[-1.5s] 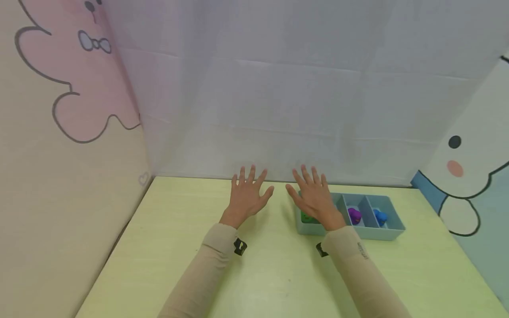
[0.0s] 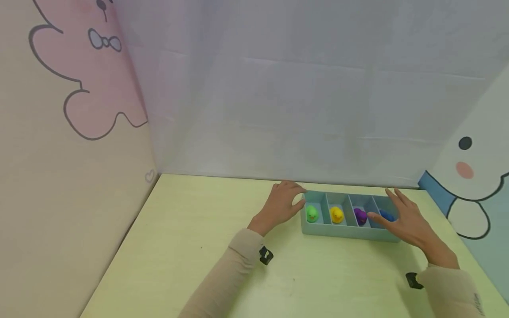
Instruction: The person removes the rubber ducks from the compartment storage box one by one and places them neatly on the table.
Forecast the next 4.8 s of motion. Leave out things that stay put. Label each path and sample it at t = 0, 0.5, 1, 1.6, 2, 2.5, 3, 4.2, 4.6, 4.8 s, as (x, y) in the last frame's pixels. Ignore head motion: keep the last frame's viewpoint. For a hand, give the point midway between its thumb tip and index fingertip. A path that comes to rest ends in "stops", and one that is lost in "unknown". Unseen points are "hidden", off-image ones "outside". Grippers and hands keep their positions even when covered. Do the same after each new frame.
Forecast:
green rubber duck: (312, 214) (312, 214) (314, 214) (315, 214) (316, 214) (318, 209) (318, 203) (298, 193) (290, 197) (286, 203)

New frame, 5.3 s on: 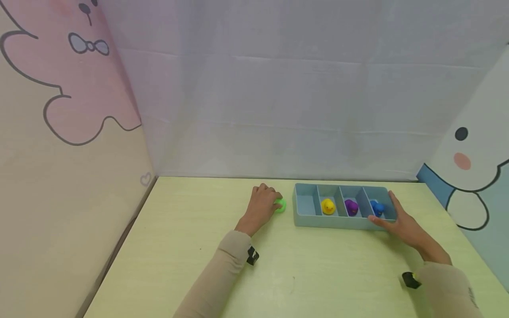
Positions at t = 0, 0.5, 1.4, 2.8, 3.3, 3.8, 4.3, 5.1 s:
left hand: (281, 203) (282, 204) (289, 195) (327, 199) (334, 205) (330, 207) stops

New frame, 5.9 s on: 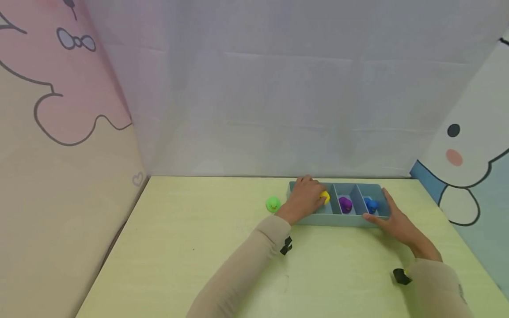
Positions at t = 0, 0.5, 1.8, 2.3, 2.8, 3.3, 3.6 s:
yellow rubber duck: (324, 198) (318, 194) (284, 194) (269, 195) (261, 201) (258, 204) (258, 204)
left hand: (324, 197) (320, 192) (284, 193) (268, 193) (260, 199) (257, 203) (257, 203)

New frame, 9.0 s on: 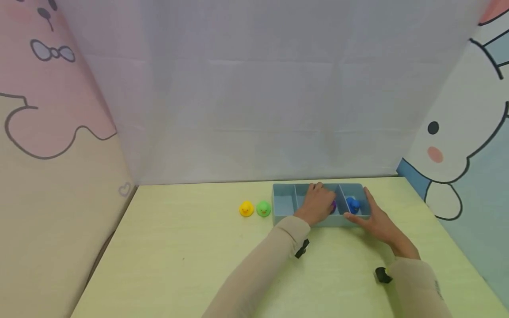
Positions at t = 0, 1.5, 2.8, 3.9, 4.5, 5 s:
purple rubber duck: (333, 207) (320, 194) (290, 196) (260, 195) (239, 199) (230, 203)
left hand: (331, 205) (320, 192) (289, 195) (259, 195) (238, 198) (229, 202)

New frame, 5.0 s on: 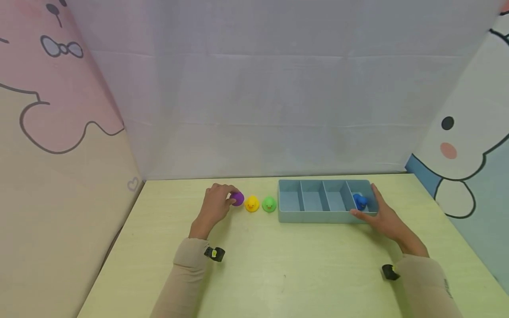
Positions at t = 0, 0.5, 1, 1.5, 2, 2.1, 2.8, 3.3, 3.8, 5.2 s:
left hand: (236, 198) (234, 202) (234, 203) (240, 195) (262, 187) (265, 186) (289, 189) (307, 188) (317, 190) (345, 195)

